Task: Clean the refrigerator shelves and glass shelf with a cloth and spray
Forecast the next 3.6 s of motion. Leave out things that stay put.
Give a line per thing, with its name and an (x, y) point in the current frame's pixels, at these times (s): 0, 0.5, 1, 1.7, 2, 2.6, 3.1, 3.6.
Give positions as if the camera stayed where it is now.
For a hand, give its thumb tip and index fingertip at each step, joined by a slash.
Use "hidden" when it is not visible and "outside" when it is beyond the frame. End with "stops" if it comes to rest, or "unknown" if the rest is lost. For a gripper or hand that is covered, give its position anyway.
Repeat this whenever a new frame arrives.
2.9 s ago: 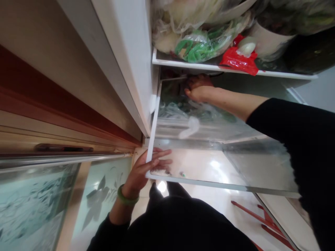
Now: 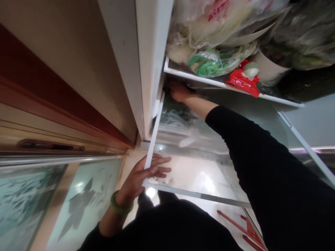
gray and green cleaning cloth: (167, 89) (166, 91) (162, 116) (163, 122) (162, 118) (157, 146) (216, 173) (151, 156)
right hand: (172, 91)/(164, 88) (169, 94)/(164, 91) (162, 118)/(157, 109) (159, 133)/(157, 118) (155, 131)/(157, 116) (154, 166)/(145, 154) (224, 167)/(202, 155) (143, 182)/(141, 160)

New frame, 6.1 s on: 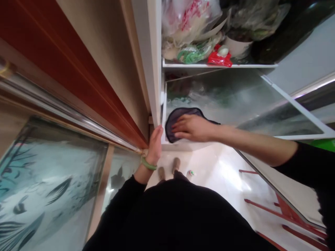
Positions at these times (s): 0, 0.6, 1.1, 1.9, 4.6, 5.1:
gray and green cleaning cloth: (181, 123) (175, 122) (173, 111) (173, 108) (164, 84) (162, 105)
right hand: (175, 131)/(173, 130) (175, 127)/(166, 128) (175, 119)/(166, 120) (174, 110)/(167, 107) (165, 90)/(164, 90) (165, 108)/(164, 112)

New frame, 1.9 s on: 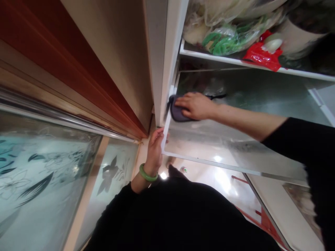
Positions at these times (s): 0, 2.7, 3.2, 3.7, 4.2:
gray and green cleaning cloth: (181, 109) (175, 75) (168, 103) (125, 144) (129, 144)
left hand: (164, 134)/(166, 130) (165, 133)/(164, 128) (165, 132)/(165, 129) (139, 152)/(144, 152) (116, 168)/(119, 161)
right hand: (182, 113)/(174, 106) (175, 83)/(174, 82) (171, 108)/(170, 112) (126, 144)/(121, 147) (133, 144)/(131, 144)

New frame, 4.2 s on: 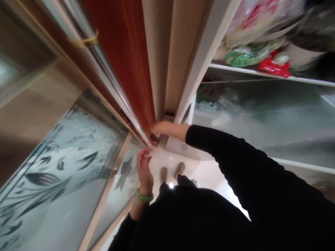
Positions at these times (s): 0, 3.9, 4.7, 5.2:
gray and green cleaning cloth: (155, 136) (197, 80) (194, 98) (183, 126)
left hand: (146, 153)/(146, 150) (192, 121)/(190, 112) (192, 121)/(192, 113) (178, 116)/(182, 116)
right hand: (158, 137)/(156, 137) (199, 82)/(197, 82) (195, 99)/(192, 101) (183, 120)/(181, 123)

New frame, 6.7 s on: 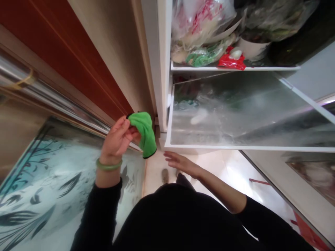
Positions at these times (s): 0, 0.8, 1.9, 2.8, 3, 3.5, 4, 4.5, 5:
gray and green cleaning cloth: (144, 132) (181, 104) (143, 152) (183, 123) (172, 115) (175, 99) (176, 105) (178, 87) (179, 88)
left hand: (130, 118)/(132, 120) (178, 116)/(176, 111) (136, 145)/(133, 148) (171, 128)/(168, 124) (172, 128)/(172, 127) stops
right hand: (167, 162)/(162, 152) (195, 135)/(181, 136) (177, 167)/(169, 160) (182, 130)/(179, 124) (174, 124)/(173, 120) (177, 104)/(174, 101) (177, 111)/(174, 110) (180, 92)/(176, 91) (182, 90)/(176, 89)

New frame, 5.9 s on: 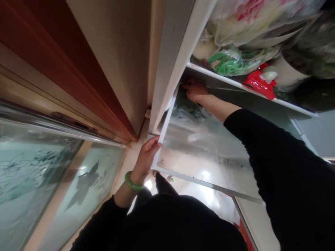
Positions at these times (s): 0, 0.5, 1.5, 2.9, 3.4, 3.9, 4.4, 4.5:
gray and green cleaning cloth: (185, 86) (182, 89) (183, 87) (176, 132) (175, 135) (163, 147) (170, 141) (176, 120)
right hand: (185, 91)/(180, 87) (185, 95)/(181, 90) (184, 93)/(179, 89) (176, 142)/(161, 141) (175, 142)/(161, 140) (165, 159)/(150, 153) (169, 150)/(156, 139) (171, 131)/(164, 119)

